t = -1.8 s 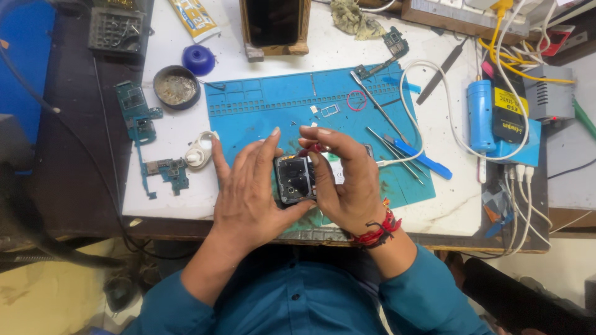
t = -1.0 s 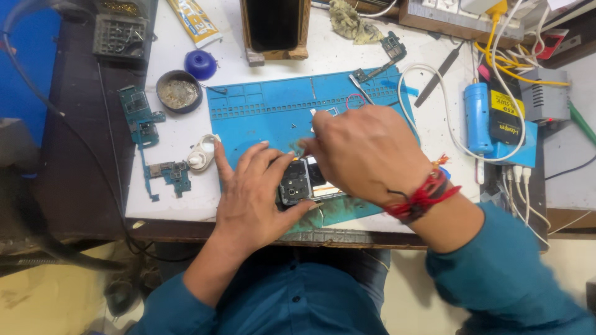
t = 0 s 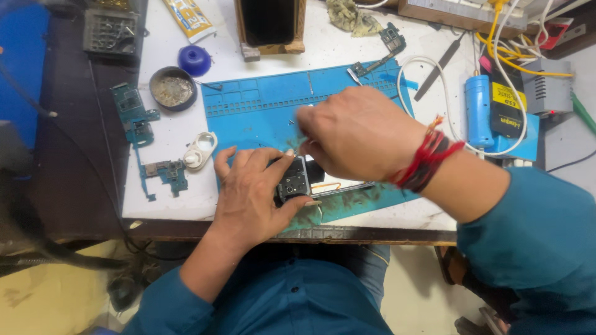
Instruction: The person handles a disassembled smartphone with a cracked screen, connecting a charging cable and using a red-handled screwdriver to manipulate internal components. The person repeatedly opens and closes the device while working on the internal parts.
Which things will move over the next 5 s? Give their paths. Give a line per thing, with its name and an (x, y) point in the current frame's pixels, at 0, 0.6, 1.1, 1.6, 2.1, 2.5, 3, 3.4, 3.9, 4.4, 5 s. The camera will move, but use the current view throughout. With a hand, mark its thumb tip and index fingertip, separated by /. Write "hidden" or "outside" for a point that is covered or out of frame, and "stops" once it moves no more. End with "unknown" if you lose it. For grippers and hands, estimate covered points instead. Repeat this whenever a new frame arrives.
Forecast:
red precision screwdriver: (304, 146) (305, 147) (330, 115) (326, 139) (319, 157) (311, 163) (300, 167) hidden hidden hidden (368, 105)
disassembled smartphone: (323, 173) (323, 174) (320, 173) (319, 174) (319, 174) (319, 174) (322, 174) (304, 178) (294, 181) (291, 181) (323, 172)
left hand: (310, 203)/(289, 157) (309, 202)/(288, 156) (309, 202)/(280, 143) (287, 180)/(271, 157) (280, 179)/(276, 172) (294, 186)/(281, 163) (308, 204)/(278, 136) (309, 202)/(277, 132) (310, 204)/(277, 137) (306, 204)/(276, 139) (311, 204)/(279, 139)
right hand: (308, 144)/(328, 141) (304, 133)/(330, 137) (325, 118)/(338, 96) (334, 139)/(345, 115) (321, 162)/(331, 128) (310, 168)/(319, 130) (297, 172)/(287, 147) (293, 168)/(297, 154) (299, 169)/(303, 161) (299, 173)/(299, 158) (356, 107)/(363, 93)

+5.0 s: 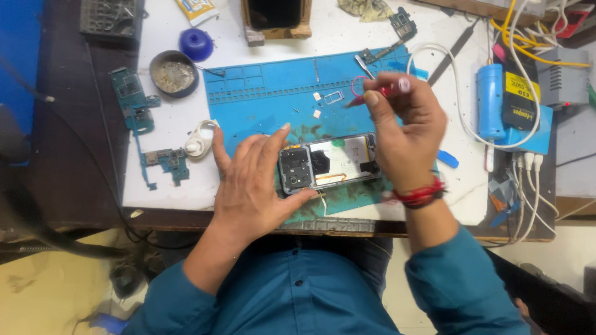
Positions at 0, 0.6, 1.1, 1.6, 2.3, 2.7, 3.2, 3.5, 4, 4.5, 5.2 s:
red precision screwdriver: (377, 93) (348, 104) (335, 148) (341, 156) (337, 161) (335, 163) (333, 165) (330, 171) (332, 169) (334, 166) (337, 166)
left hand: (315, 195)/(283, 128) (312, 188)/(282, 134) (288, 172)/(282, 166) (290, 174)/(287, 167) (291, 176)/(288, 169) (290, 175)/(289, 168) (289, 176)/(286, 167) (291, 178)/(289, 170) (293, 177)/(292, 167) (293, 177)/(293, 166) (303, 183)/(294, 160)
right hand: (365, 95)/(372, 80) (349, 104)/(369, 83) (340, 147)/(358, 120) (342, 159)/(364, 133) (337, 166)/(358, 142) (335, 169)/(355, 145) (330, 169)/(350, 143) (327, 174)/(346, 152) (334, 174)/(348, 151) (336, 171)/(354, 146) (344, 171)/(358, 142)

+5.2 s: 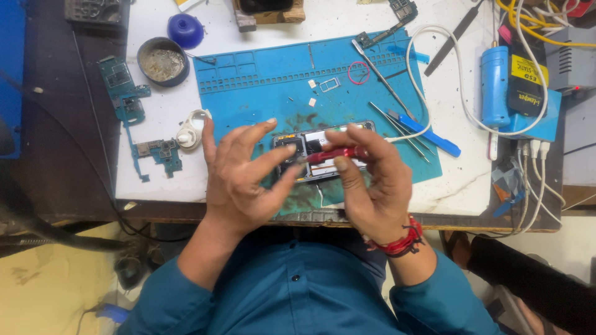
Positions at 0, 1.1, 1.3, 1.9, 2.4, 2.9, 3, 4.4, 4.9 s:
red precision screwdriver: (332, 154) (392, 113) (398, 107) (385, 113) (381, 112) (386, 114) (385, 113) (383, 113) (409, 88)
left hand: (299, 174)/(290, 149) (312, 185)/(284, 123) (311, 186)/(284, 124) (310, 184)/(284, 125) (310, 185)/(284, 129) (310, 185)/(286, 132) (310, 186)/(286, 133) (308, 184)/(287, 135) (306, 181)/(290, 125)
right hand: (340, 160)/(354, 130) (392, 109)/(406, 88) (382, 112)/(402, 97) (387, 110)/(403, 104) (388, 102)/(411, 105) (391, 110)/(408, 106) (389, 105)/(411, 107) (377, 110)/(396, 109) (399, 87)/(401, 81)

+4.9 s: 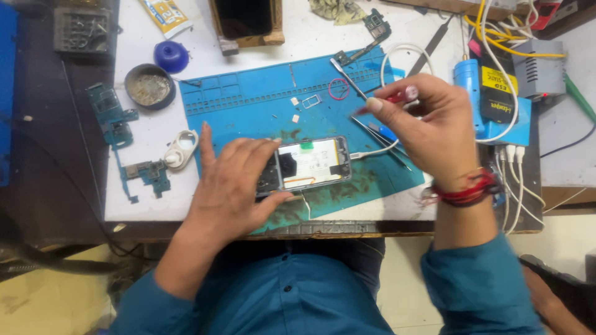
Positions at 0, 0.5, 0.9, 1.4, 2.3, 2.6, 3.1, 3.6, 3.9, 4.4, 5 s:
red precision screwdriver: (386, 102) (358, 101) (338, 106) (363, 125) (336, 115) (348, 141) (348, 153) (343, 160) (337, 166) (375, 143) (378, 141)
left hand: (293, 195)/(275, 141) (341, 187)/(334, 158) (333, 184)/(330, 159) (320, 148)/(315, 123) (303, 164)/(303, 147) (302, 161)/(296, 143) (299, 162)/(297, 154) (301, 168)/(299, 160) (304, 170)/(301, 161) (325, 185)/(311, 163) (323, 184)/(312, 164)
right hand: (376, 102)/(378, 96) (355, 102)/(364, 82) (336, 107)/(343, 89) (378, 122)/(382, 104) (338, 117)/(353, 92) (352, 145)/(369, 122) (351, 160)/(367, 135) (342, 164)/(365, 127) (336, 171)/(354, 138) (379, 145)/(392, 115) (362, 140)/(379, 136)

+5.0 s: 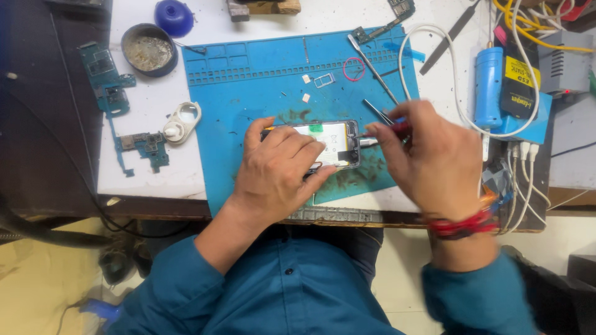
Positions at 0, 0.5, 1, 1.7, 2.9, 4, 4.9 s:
red precision screwdriver: (393, 128) (377, 134) (384, 127) (374, 130) (354, 133) (391, 143) (378, 143)
left hand: (330, 169)/(320, 148) (330, 167)/(320, 147) (329, 165)/(320, 147) (327, 164)/(320, 148) (304, 142)/(300, 134) (326, 166)/(321, 145) (324, 161)/(320, 145)
right hand: (376, 126)/(394, 122) (380, 132)/(398, 128) (376, 129)/(391, 126) (378, 117)/(405, 126) (364, 137)/(380, 119) (397, 147)/(413, 119) (385, 141)/(407, 140)

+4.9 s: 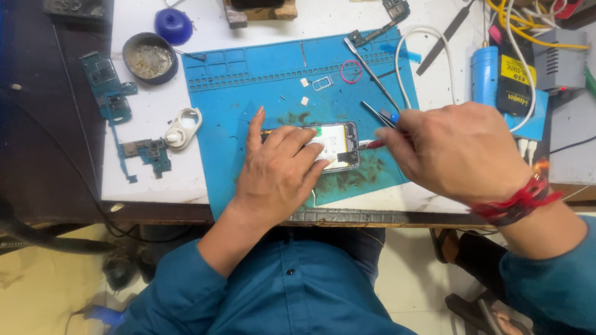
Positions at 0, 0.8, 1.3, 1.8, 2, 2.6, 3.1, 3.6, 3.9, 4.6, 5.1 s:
red precision screwdriver: (376, 144) (374, 144) (394, 135) (397, 126) (405, 127) (375, 142) (357, 88) (351, 93) (338, 116) (347, 111) (346, 95)
left hand: (323, 163)/(319, 147) (322, 163)/(317, 149) (324, 163)/(319, 147) (323, 164)/(317, 149) (326, 164)/(320, 143) (317, 157)/(308, 159) (278, 118)/(269, 107) (295, 132)/(286, 119) (294, 130)/(285, 124) (277, 127)/(277, 110) (291, 132)/(281, 115)
right hand: (383, 142)/(404, 140) (378, 143)/(400, 139) (386, 132)/(401, 131) (393, 126)/(413, 108) (402, 125)/(423, 108) (379, 141)/(398, 115) (356, 89)/(368, 73) (352, 90)/(366, 76) (349, 116)/(363, 94) (343, 110)/(360, 92) (342, 94)/(356, 75)

